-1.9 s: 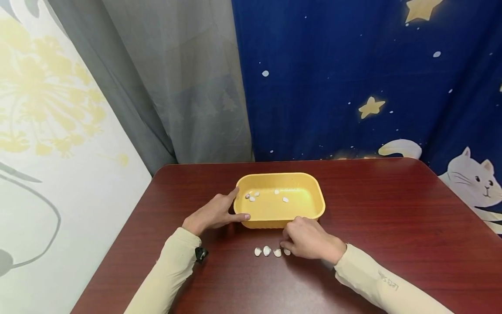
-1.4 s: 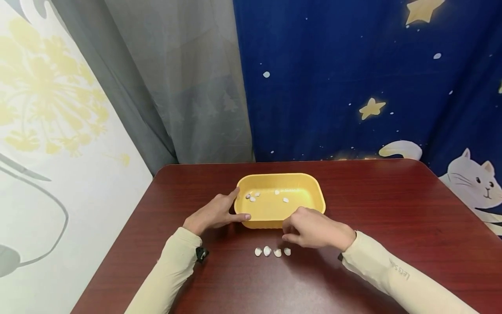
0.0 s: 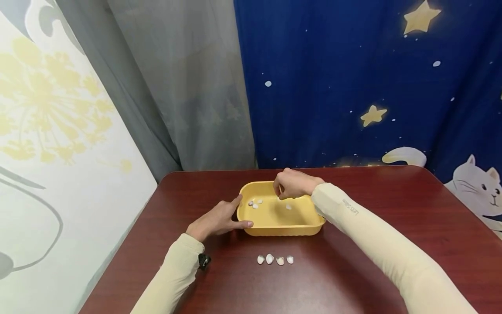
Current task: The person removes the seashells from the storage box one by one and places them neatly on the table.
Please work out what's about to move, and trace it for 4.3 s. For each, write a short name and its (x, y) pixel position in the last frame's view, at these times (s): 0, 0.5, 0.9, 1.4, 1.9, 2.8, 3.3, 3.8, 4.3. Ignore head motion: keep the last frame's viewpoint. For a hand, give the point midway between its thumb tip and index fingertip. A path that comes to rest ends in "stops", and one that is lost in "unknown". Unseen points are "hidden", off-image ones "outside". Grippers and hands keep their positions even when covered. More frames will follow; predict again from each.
small white seashell: (279, 198) hidden hidden hidden hidden hidden hidden hidden (297, 256)
right hand: (274, 200) (275, 197) (276, 200) (275, 194) (278, 193) (280, 198) (281, 205) (285, 233) (298, 257)

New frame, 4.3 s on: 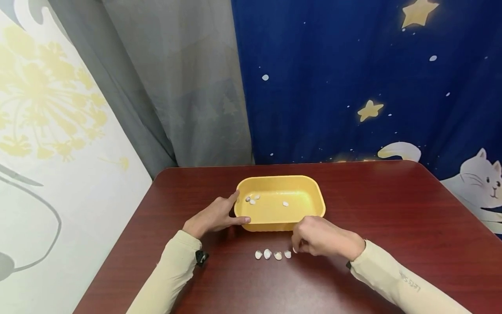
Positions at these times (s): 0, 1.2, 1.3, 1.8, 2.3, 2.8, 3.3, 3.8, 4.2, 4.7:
right hand: (296, 251) (297, 256) (296, 254) (293, 237) (285, 216) (280, 198) (282, 201) (282, 201) (279, 196) (277, 196)

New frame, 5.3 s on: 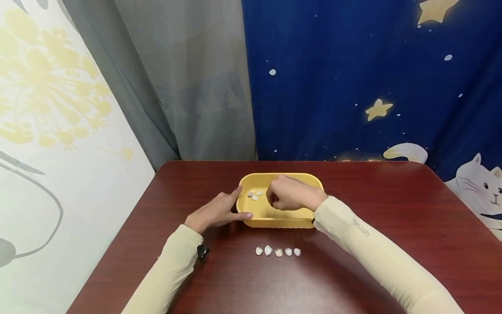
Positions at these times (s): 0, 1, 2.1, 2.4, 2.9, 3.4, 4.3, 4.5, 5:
small white seashell: hidden (267, 241) (262, 263) stops
right hand: (271, 206) (261, 240) (256, 262) (256, 261) (255, 262) (257, 254) (265, 244) (269, 245) (272, 248)

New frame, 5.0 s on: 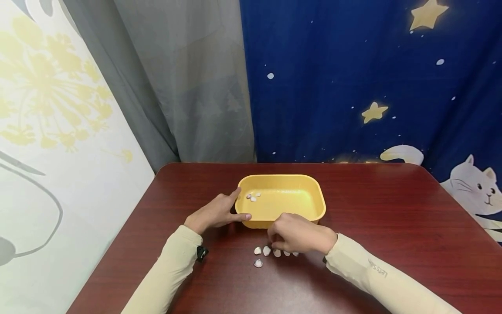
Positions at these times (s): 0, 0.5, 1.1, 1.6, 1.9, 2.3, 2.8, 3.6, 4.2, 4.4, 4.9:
small white seashell: (257, 194) (257, 194) (257, 194) hidden hidden hidden hidden hidden hidden hidden (267, 211)
right hand: (270, 247) (272, 239) (266, 220) (258, 198) (254, 196) (250, 198) (249, 199) (256, 201) (257, 201) (259, 201) (263, 213)

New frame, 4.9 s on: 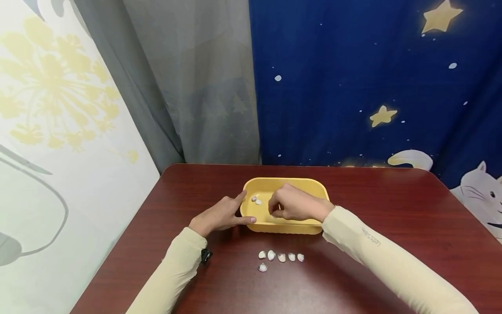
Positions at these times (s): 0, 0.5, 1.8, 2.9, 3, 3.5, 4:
small white seashell: (272, 215) (278, 233) (276, 267) stops
right hand: (269, 217) (273, 233) (272, 265) (269, 267) (269, 267) (267, 255) (264, 230)

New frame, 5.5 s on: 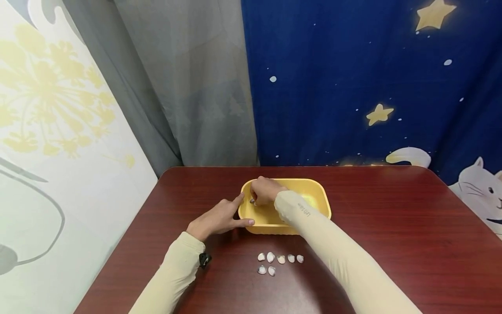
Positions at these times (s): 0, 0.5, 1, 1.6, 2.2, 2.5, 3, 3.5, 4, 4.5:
small white seashell: hidden hidden hidden hidden (280, 205) (281, 227) (284, 259) (284, 271) stops
right hand: (251, 204) (251, 204) (253, 201) (264, 201) (276, 204) (277, 225) (279, 259) (284, 267) (283, 269) (279, 260)

